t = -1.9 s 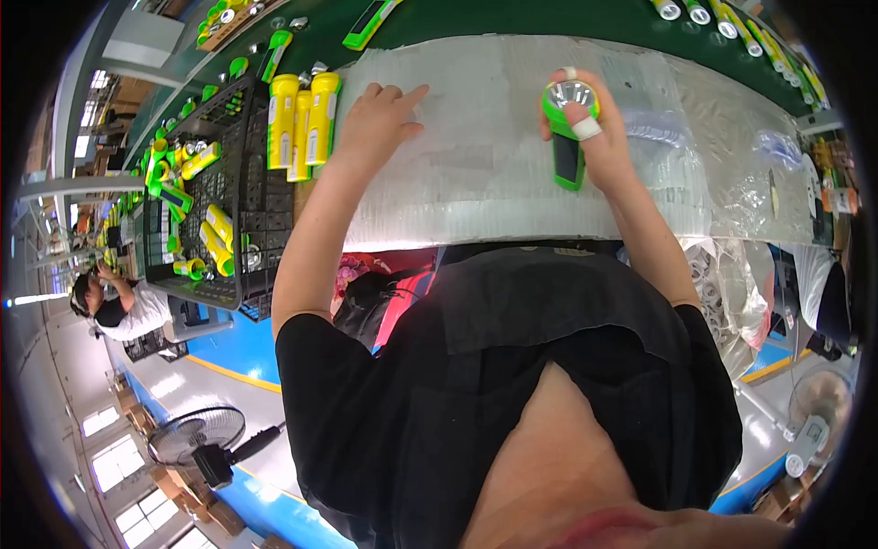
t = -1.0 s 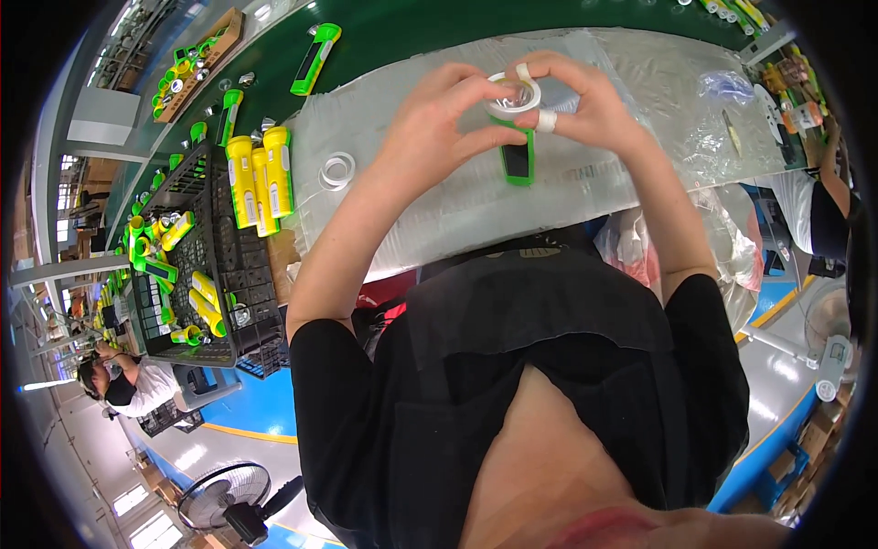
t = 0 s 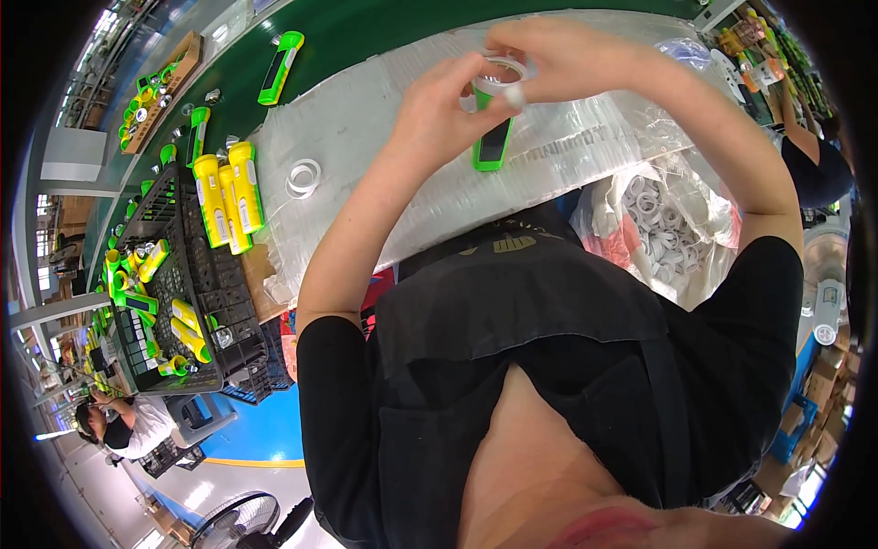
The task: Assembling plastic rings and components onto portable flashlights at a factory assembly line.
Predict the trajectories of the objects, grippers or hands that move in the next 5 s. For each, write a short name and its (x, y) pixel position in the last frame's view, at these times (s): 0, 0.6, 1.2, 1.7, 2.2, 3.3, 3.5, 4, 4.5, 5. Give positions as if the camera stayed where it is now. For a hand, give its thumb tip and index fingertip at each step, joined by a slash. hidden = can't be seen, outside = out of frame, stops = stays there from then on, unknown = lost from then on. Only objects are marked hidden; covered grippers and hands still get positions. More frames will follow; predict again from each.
green and yellow flashlight: (492, 124) (495, 128) (494, 124) (494, 129) (494, 128) (464, 117) outside outside hidden hidden
green and yellow flashlight: (246, 187) (246, 187) (246, 187) (246, 187) (246, 187) (246, 187) (246, 187) (225, 149) (485, 161) (495, 190)
white plastic ring: (499, 74) (504, 76) (498, 72) (499, 76) (501, 80) (426, 82) (462, 1) outside hidden hidden
left hand: (512, 106)/(498, 77) (511, 105)/(496, 79) (513, 102)/(495, 72) (516, 108)/(501, 80) (514, 109)/(499, 79) (459, 78)/(435, 44) (289, 106)/(235, 90) (241, 169)/(215, 141) (415, 80)/(442, 71) (474, 144)/(494, 127)
right hand: (499, 99)/(512, 55) (495, 95)/(518, 63) (511, 101)/(516, 68) (509, 84)/(520, 57) (498, 89)/(507, 57) (458, 136)/(445, 101) outside (437, 11)/(421, 5) (474, 125)/(442, 130) (462, 137)/(445, 134)

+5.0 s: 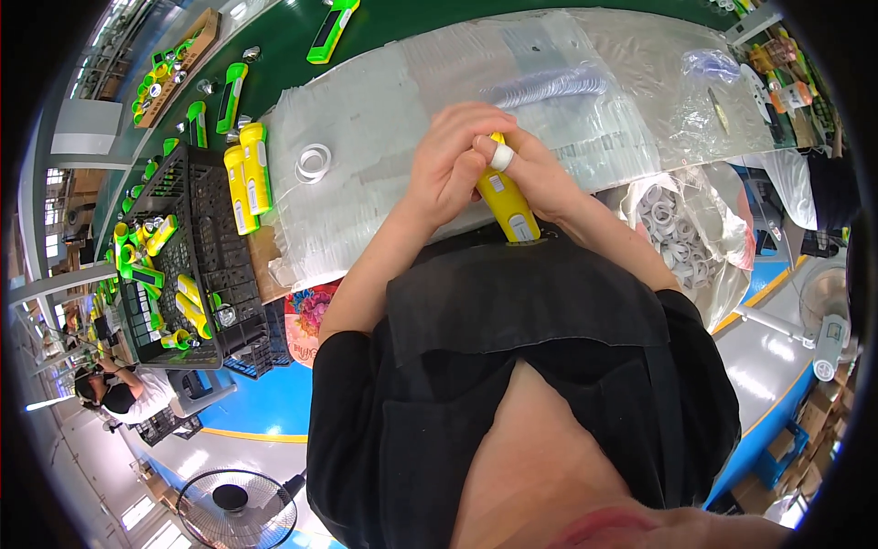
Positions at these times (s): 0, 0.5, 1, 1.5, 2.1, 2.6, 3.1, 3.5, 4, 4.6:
green and yellow flashlight: (505, 192) (545, 164) (512, 182) (485, 187) (466, 114) (473, 115) (497, 119) (502, 129) (503, 110) (469, 16)
white plastic ring: (314, 161) (314, 161) (314, 161) (314, 161) (331, 108) (441, 72) (503, 70) (513, 78) (523, 67) outside
clear plastic lens: hidden (488, 97) (494, 138) (479, 112) (460, 83) hidden hidden hidden (526, 64) hidden
left hand: (485, 145)/(508, 128) (493, 110)/(483, 77) (476, 143)/(504, 123) (455, 155)/(483, 129) (352, 119)/(337, 102) (465, 112)/(452, 79) (518, 116)/(502, 78) (526, 109)/(510, 75) (525, 117)/(498, 26) (476, 42)/(454, 14)
right hand: (475, 135)/(459, 130) (551, 106)/(520, 98) (487, 144)/(472, 139) (467, 149)/(452, 141) (453, 88)/(440, 67) (459, 85)/(437, 65) (521, 88)/(498, 50) (498, 94)/(527, 57) (516, 75)/(525, 42) outside

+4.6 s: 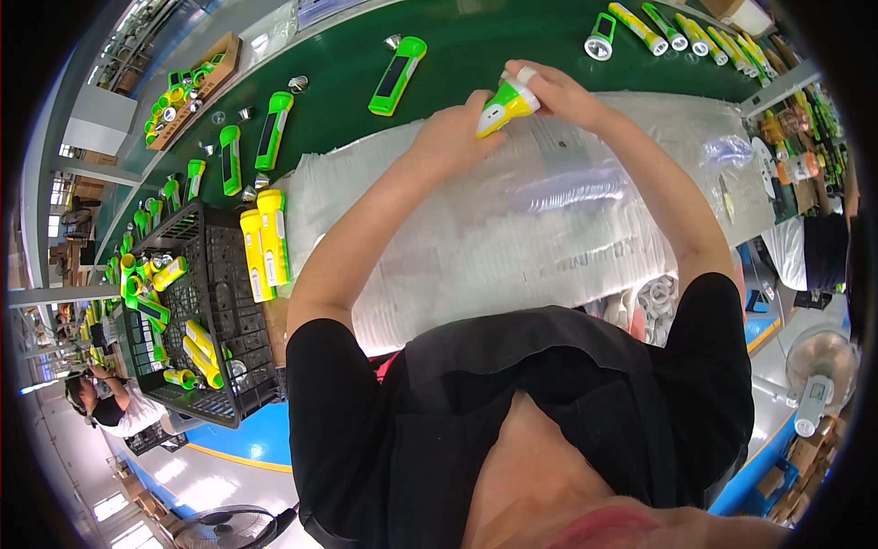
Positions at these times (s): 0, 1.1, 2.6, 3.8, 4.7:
green and yellow flashlight: (502, 107) (559, 54) stops
green and yellow flashlight: (397, 75) (512, 257) (504, 302) (473, 248) (469, 253)
white plastic ring: (520, 88) (559, 54) stops
clear plastic lens: hidden hidden (481, 260) (461, 232) (455, 233)
left hand: (505, 135)/(485, 96) (469, 158)/(492, 129) (474, 267)/(499, 243) (435, 200)/(466, 182) (470, 234)/(465, 170)
right hand: (515, 65)/(501, 76) (515, 246)/(479, 209) (471, 274)/(456, 256) (465, 253)/(435, 193) (468, 265)/(432, 205)

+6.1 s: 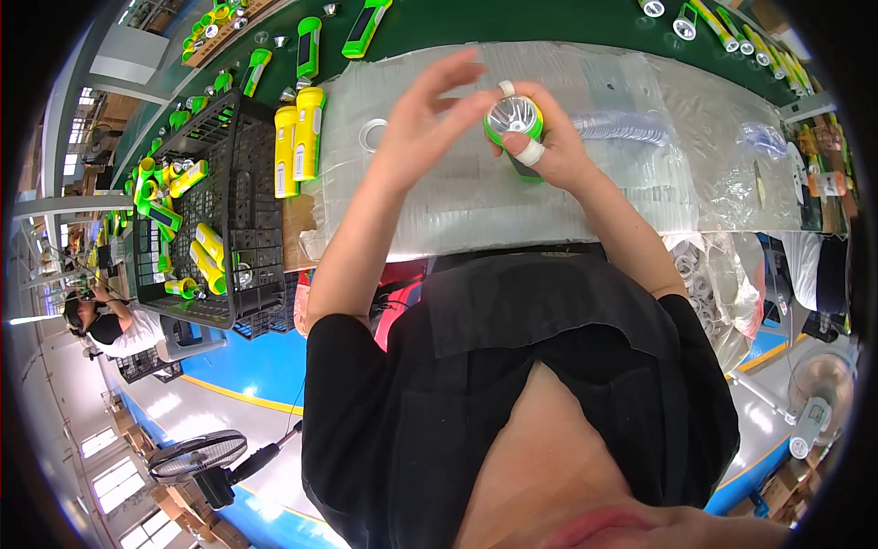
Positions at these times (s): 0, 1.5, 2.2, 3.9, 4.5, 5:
green and yellow flashlight: (519, 135) (518, 125) (537, 123) outside stops
white plastic ring: (375, 135) (512, 84) (560, 92) (710, 69) stops
bunch of white plastic rings: hidden hidden hidden (677, 300) (651, 302) (645, 301)
left hand: (484, 99)/(474, 52) (521, 123)/(518, 89) (570, 130)/(558, 91) (704, 112)/(710, 92) (628, 302)/(655, 275) (623, 300)/(648, 283)
right hand: (498, 136)/(493, 95) (514, 102)/(507, 66) (577, 112)/(570, 77) (680, 315)/(692, 314) (655, 327)/(679, 294) (635, 327)/(657, 292)

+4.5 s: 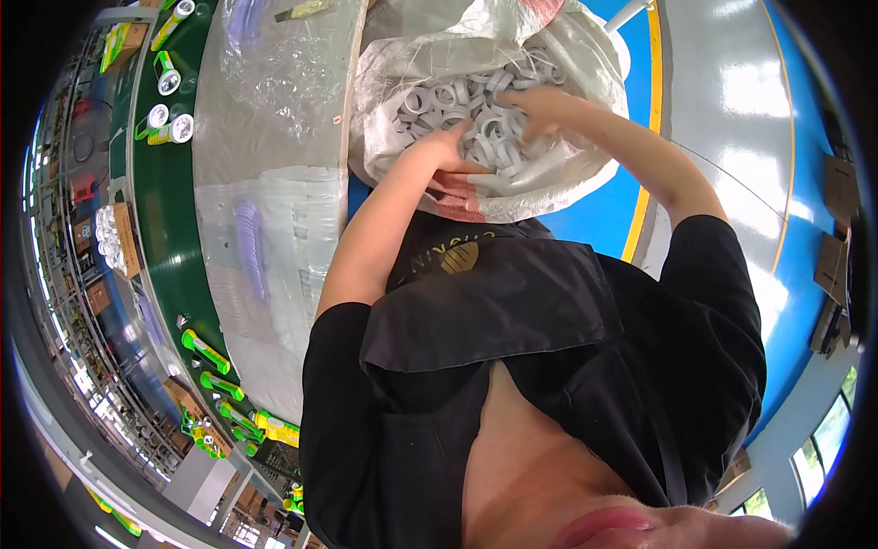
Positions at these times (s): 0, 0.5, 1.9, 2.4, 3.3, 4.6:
green and yellow flashlight: (206, 351) (206, 351) (206, 351) (206, 351) (206, 351) (200, 296)
bunch of white plastic rings: (494, 137) (493, 143) (477, 135) (492, 116) (270, 369) (284, 399)
left hand: (482, 177)/(467, 116) (480, 181)/(476, 129) (463, 135)/(461, 126) (469, 114)/(464, 100) (278, 369)/(263, 365) (279, 404)/(270, 411)
right hand: (528, 138)/(496, 88) (522, 164)/(490, 116) (494, 142)/(470, 106) (510, 121)/(478, 68) (268, 364)/(243, 368) (193, 313)/(176, 278)

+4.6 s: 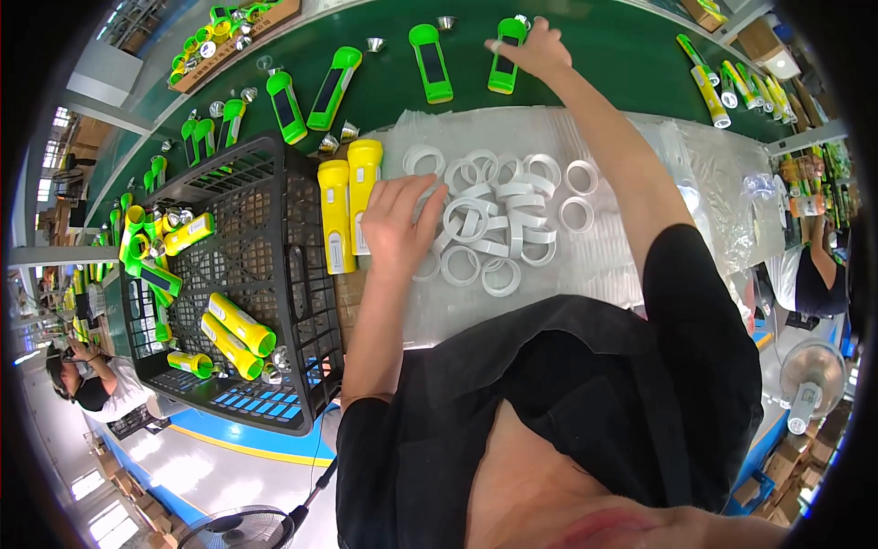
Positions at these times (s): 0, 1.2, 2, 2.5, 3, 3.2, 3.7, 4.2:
green and yellow flashlight: (506, 55) (663, 244) (696, 276) (693, 272) (677, 274) (671, 272) (654, 272) (668, 264)
clear plastic lens: hidden hidden hidden hidden (681, 238) (675, 241) (653, 237) (595, 193)
left hand: (440, 191)/(430, 175) (646, 161)/(640, 144) (672, 200)/(677, 176) (627, 193)/(624, 154) (675, 246)/(687, 220) (667, 248)/(682, 219) (637, 247)/(657, 221) (598, 209)/(599, 166)
right hand: (492, 41)/(535, 30) (657, 241)/(637, 200) (711, 245)/(690, 227) (706, 239)/(678, 221) (681, 245)/(652, 225) (673, 252)/(642, 226) (657, 243)/(627, 218) (680, 225)/(657, 206)

